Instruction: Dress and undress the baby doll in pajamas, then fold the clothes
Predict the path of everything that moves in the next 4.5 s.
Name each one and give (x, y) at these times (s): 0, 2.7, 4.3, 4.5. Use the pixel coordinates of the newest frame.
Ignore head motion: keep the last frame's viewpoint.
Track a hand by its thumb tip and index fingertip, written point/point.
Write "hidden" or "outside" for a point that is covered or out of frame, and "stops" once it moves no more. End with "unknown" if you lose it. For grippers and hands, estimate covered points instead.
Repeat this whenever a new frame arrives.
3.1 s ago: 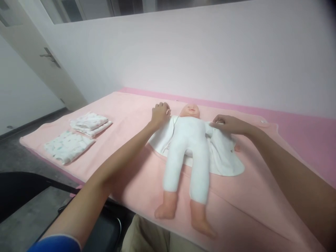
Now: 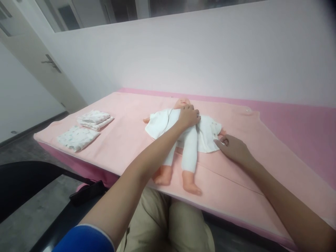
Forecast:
white pajama top: (207, 134) (201, 137) (201, 135) (196, 134)
right hand: (215, 141)/(224, 145) (219, 135)/(222, 140) (217, 123)/(218, 124) (215, 122)/(217, 118)

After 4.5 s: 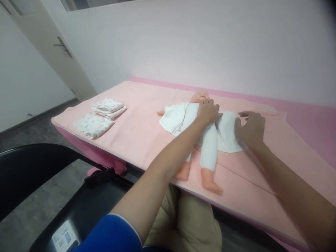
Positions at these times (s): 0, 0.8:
left hand: (222, 113)/(217, 109) (167, 108)/(166, 107)
right hand: (238, 119)/(239, 114) (224, 125)/(227, 114)

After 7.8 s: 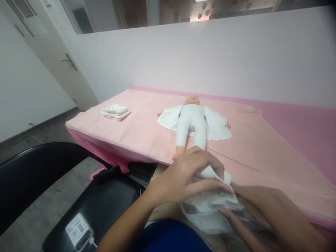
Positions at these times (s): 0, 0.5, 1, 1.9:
patterned pajama pants: (211, 204) (223, 217) (207, 205) (209, 197)
left hand: (229, 189)/(221, 180) (235, 190)/(227, 191) (232, 174)/(220, 174) (246, 171)/(232, 174)

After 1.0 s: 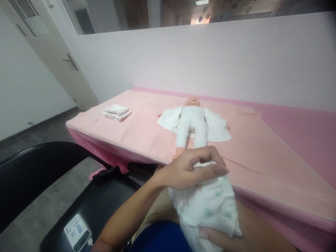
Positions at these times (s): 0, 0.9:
patterned pajama pants: (207, 206) (209, 199)
left hand: (232, 176)/(220, 176) (246, 173)/(232, 176)
right hand: (205, 234)/(190, 189) (196, 213)/(186, 196)

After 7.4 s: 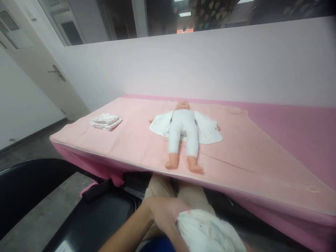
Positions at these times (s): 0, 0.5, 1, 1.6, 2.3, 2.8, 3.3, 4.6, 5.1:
patterned pajama pants: (210, 232) (217, 173) (223, 112) (174, 162) (176, 165) (186, 152) (192, 151) (196, 152) (198, 153)

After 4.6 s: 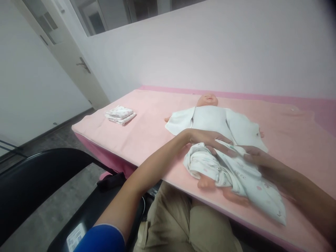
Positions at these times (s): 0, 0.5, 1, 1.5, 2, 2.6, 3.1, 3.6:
patterned pajama pants: (231, 172) (232, 171) (227, 162) (226, 161) (227, 162) (221, 161) (223, 162) (225, 160)
left hand: (233, 161)/(236, 158) (230, 168)/(232, 162) (236, 146)/(231, 148) (215, 158)/(219, 151) (227, 157)/(223, 154) (231, 158)/(230, 151) (233, 150)/(230, 144) (232, 156)/(228, 153)
right hand: (239, 157)/(228, 156) (239, 150)/(236, 155) (241, 158)/(228, 156) (242, 154)/(224, 148) (241, 150)/(225, 149) (239, 146)/(227, 140) (240, 149)/(224, 154) (239, 150)/(222, 149)

